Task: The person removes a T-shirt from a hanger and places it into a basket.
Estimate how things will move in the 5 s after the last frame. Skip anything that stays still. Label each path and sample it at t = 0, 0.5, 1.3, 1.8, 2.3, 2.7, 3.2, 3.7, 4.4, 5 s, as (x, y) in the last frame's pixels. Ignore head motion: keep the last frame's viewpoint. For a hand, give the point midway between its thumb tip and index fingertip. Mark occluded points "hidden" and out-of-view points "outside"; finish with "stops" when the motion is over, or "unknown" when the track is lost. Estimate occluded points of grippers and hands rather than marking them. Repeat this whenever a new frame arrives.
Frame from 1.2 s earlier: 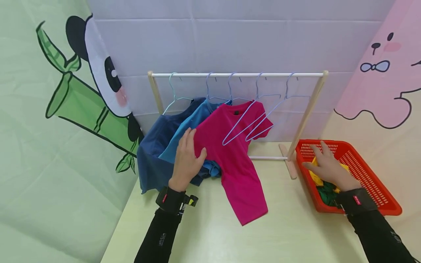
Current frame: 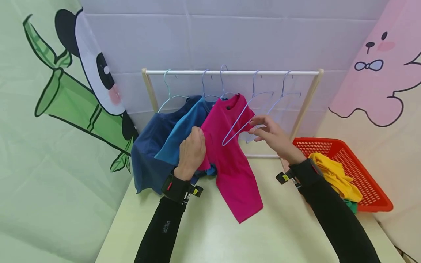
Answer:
pink T-shirt: (230, 153) (229, 155) (235, 176) (234, 179) (234, 185) (235, 187) (240, 191) (238, 186) (234, 182) (238, 188)
lavender wire hanger: (224, 97) (228, 98) (237, 123) (231, 132) (230, 138) (232, 141) (241, 144) (243, 149) (256, 157) (258, 165)
left hand: (197, 134) (198, 146) (213, 179) (216, 153) (223, 155) (225, 162) (231, 189) (232, 204) (228, 214) (225, 197)
right hand: (245, 125) (237, 109) (228, 115) (222, 124) (220, 133) (223, 133) (233, 124) (234, 124) (239, 123) (242, 133)

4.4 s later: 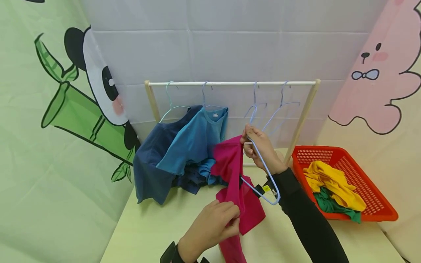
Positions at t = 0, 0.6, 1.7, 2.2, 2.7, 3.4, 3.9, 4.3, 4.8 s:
pink T-shirt: (236, 190) (239, 197) (243, 216) stops
lavender wire hanger: (257, 164) (259, 173) (253, 163) (244, 140) (237, 123) (234, 124) (231, 122) stops
left hand: (230, 222) (227, 205) (240, 220) (240, 223) (236, 218) (233, 223) (230, 227) (220, 234) (217, 237)
right hand: (239, 131) (242, 140) (242, 124) (231, 108) (232, 99) (231, 108) (237, 118) (230, 152) (223, 206)

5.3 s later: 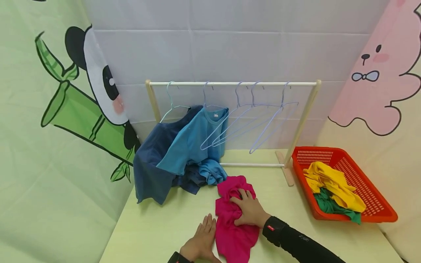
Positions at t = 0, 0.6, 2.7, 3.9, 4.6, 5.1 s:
pink T-shirt: (237, 217) (247, 210) (331, 184) (340, 185) stops
light blue T-shirt: (199, 144) (199, 144) (199, 144) (206, 143) (200, 142) (202, 157)
lavender wire hanger: (205, 108) (205, 108) (205, 108) (206, 107) (193, 104) (197, 126)
left hand: (214, 239) (212, 240) (191, 184) (181, 143) (169, 147) (173, 177)
right hand: (226, 212) (245, 199) (328, 178) (292, 172) (266, 162) (239, 144)

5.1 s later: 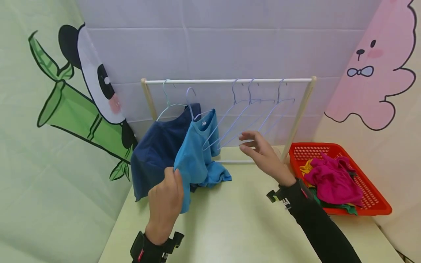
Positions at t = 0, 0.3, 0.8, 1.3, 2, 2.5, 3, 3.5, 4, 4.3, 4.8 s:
light blue T-shirt: (199, 155) (207, 170) (204, 180) (205, 188) (206, 183) (210, 189) (210, 191) (212, 200) (216, 206) (217, 209) (218, 209)
lavender wire hanger: (193, 124) (204, 141) (211, 149) (206, 158) (214, 160) (224, 167) (234, 177) (239, 181) (248, 178) (236, 152) (223, 148)
left hand: (171, 175) (180, 192) (195, 210) (192, 173) (205, 197) (212, 232) (206, 224) (198, 192) (211, 215) (214, 221) (215, 224)
right hand: (236, 141) (215, 135) (201, 146) (196, 156) (206, 147) (215, 138) (220, 137) (222, 139) (226, 135) (217, 120) (205, 117)

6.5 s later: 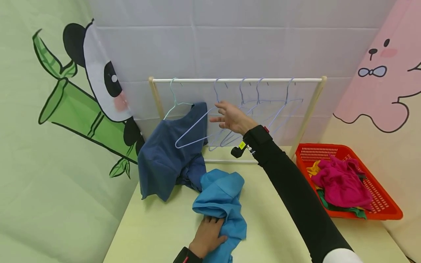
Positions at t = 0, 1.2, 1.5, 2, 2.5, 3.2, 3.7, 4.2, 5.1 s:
light blue T-shirt: (222, 209) (222, 209) (222, 212) (224, 212) (228, 215) (292, 161) (340, 176) (330, 175) (340, 173)
left hand: (219, 226) (220, 228) (216, 223) (201, 215) (201, 215) (203, 225) (203, 225) (203, 224) (173, 178)
right hand: (213, 103) (209, 214) (212, 218) (217, 199) (222, 201) (294, 158) (336, 170) (331, 170) (321, 167)

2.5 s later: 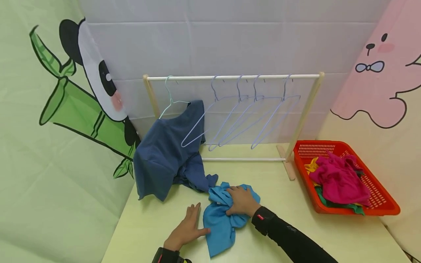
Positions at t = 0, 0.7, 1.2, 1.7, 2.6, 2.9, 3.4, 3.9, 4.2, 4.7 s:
light blue T-shirt: (226, 214) (290, 160) (338, 174) (328, 173) (339, 170) stops
dark blue T-shirt: (169, 150) (169, 150) (169, 150) (169, 150) (169, 150) (169, 150) (169, 150) (171, 149) (174, 150) (179, 150)
left hand: (200, 215) (201, 224) (201, 225) (202, 224) (169, 179) (148, 156) (141, 144) (144, 142) (148, 143) (151, 143)
right hand: (220, 200) (292, 156) (334, 167) (329, 167) (319, 164) (319, 165) (320, 166) (318, 155) (310, 152) (303, 156)

